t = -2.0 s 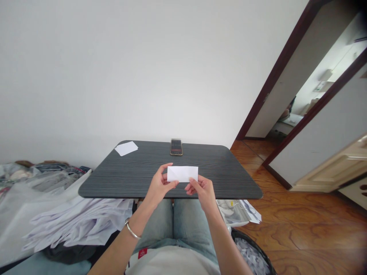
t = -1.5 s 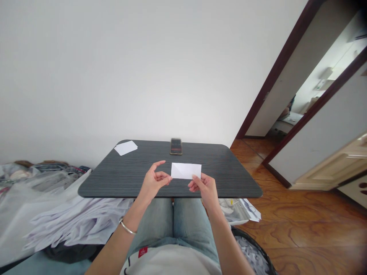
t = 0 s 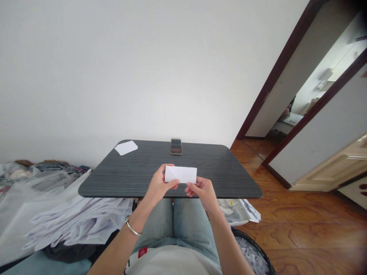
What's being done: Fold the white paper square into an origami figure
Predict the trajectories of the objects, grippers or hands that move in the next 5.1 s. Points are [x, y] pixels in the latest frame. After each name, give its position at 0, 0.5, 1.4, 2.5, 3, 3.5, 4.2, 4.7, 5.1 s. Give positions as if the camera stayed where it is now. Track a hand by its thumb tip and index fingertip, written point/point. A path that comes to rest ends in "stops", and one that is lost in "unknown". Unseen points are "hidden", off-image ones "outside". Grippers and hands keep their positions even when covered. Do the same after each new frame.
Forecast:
white paper square: [181, 175] [177, 172] [185, 175] [181, 176] [180, 175] [179, 173] [179, 175] [178, 176] [180, 186]
left hand: [181, 181]/[174, 167] [179, 178]/[172, 166] [178, 183]/[172, 166] [180, 182]/[177, 172] [175, 173]/[173, 164] [168, 166]/[171, 164] [166, 166]/[172, 167] [173, 176]/[167, 161] [174, 181]/[173, 162]
right hand: [187, 183]/[187, 186] [194, 177]/[192, 178] [191, 175]/[188, 179] [199, 172]/[194, 180] [192, 177]/[193, 180] [191, 180]/[189, 183] [191, 181]/[189, 183] [192, 176]/[194, 181] [189, 179]/[193, 179]

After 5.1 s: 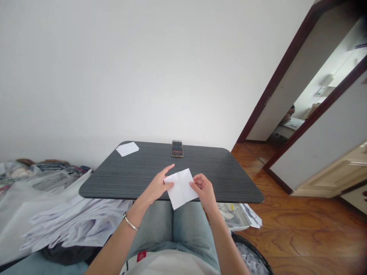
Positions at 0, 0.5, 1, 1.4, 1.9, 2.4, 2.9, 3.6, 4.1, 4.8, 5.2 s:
white paper square: [181, 188] [180, 187] [186, 182] [187, 182] [186, 182] [187, 177] stops
left hand: [176, 183]/[175, 164] [175, 181]/[174, 163] [174, 183]/[182, 181] [173, 190]/[183, 181] [183, 192]/[181, 187] [186, 184]/[184, 181] [185, 178]/[183, 176] [187, 182]/[183, 175] [187, 182]/[183, 174] [188, 184]/[182, 176] [188, 185]/[183, 176]
right hand: [190, 181]/[194, 182] [194, 188]/[187, 187] [191, 190]/[190, 185] [191, 190]/[191, 185] [190, 192]/[190, 188] [191, 182]/[190, 189] [191, 181]/[188, 184] [189, 180]/[187, 180] [189, 180]/[188, 179] stops

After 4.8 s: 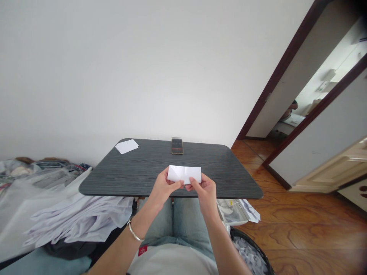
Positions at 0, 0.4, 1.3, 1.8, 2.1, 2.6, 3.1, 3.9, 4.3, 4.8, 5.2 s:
left hand: [186, 181]/[181, 173] [187, 182]/[182, 173] [183, 178]/[170, 157] [182, 177]/[172, 161] [182, 177]/[174, 163] [183, 178]/[176, 165] [183, 178]/[178, 174] [182, 181]/[177, 168] [182, 183]/[176, 168] [172, 178]/[166, 166] [180, 181]/[173, 167]
right hand: [190, 177]/[188, 177] [190, 177]/[189, 176] [190, 177]/[194, 172] [194, 176]/[193, 176] stops

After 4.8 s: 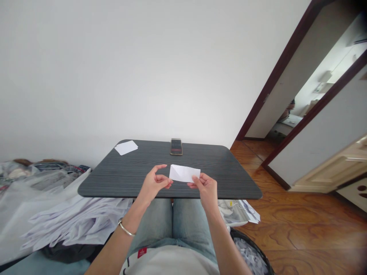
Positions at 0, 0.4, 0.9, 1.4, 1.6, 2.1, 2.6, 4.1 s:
left hand: [172, 179]/[166, 166] [180, 181]/[174, 167] [173, 179]/[168, 166] [181, 180]/[175, 167] [182, 181]/[177, 167] [181, 182]/[177, 166] [178, 180]/[173, 163] [178, 179]/[173, 163]
right hand: [193, 175]/[192, 177] [192, 175]/[191, 177] [193, 175]/[192, 177] [191, 175]/[190, 177] [188, 178]/[189, 177] [183, 183]/[187, 174] [191, 182]/[197, 174] [190, 183]/[192, 186]

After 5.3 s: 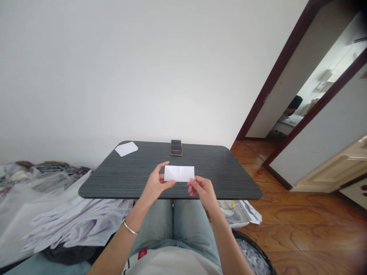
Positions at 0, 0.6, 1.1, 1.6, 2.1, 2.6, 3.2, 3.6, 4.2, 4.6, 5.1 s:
left hand: [176, 182]/[169, 163] [168, 176]/[163, 163] [179, 178]/[175, 168] [181, 180]/[177, 168] [173, 173]/[174, 166] [182, 182]/[175, 163] [169, 170]/[171, 164] [170, 171]/[176, 172] [167, 170]/[174, 170] [171, 178]/[174, 171] [171, 180]/[171, 166]
right hand: [190, 178]/[188, 186] [193, 177]/[191, 185] [188, 181]/[186, 189] [186, 178]/[186, 182] [190, 175]/[189, 185] [192, 175]/[189, 183] [193, 175]/[190, 184] [193, 175]/[189, 182] [192, 174]/[187, 172] [190, 173]/[187, 170] [181, 179]/[181, 176]

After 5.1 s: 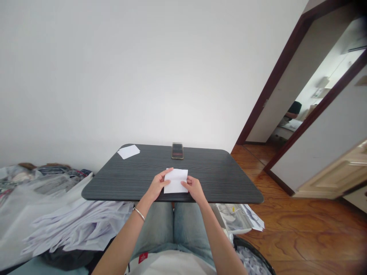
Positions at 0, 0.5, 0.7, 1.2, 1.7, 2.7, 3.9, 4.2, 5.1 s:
left hand: [172, 182]/[172, 168] [177, 185]/[177, 176] [176, 183]/[176, 177] [173, 180]/[173, 178] [169, 178]/[170, 174] [167, 176]/[169, 174] [172, 180]/[173, 177] [169, 177]/[170, 173] [170, 179]/[170, 170]
right hand: [182, 181]/[182, 178] [186, 179]/[185, 184] [183, 180]/[182, 184] [189, 177]/[187, 180] [189, 178]/[189, 172] [186, 181]/[185, 176] [181, 181]/[180, 180] [182, 180]/[182, 178] [184, 182]/[184, 172]

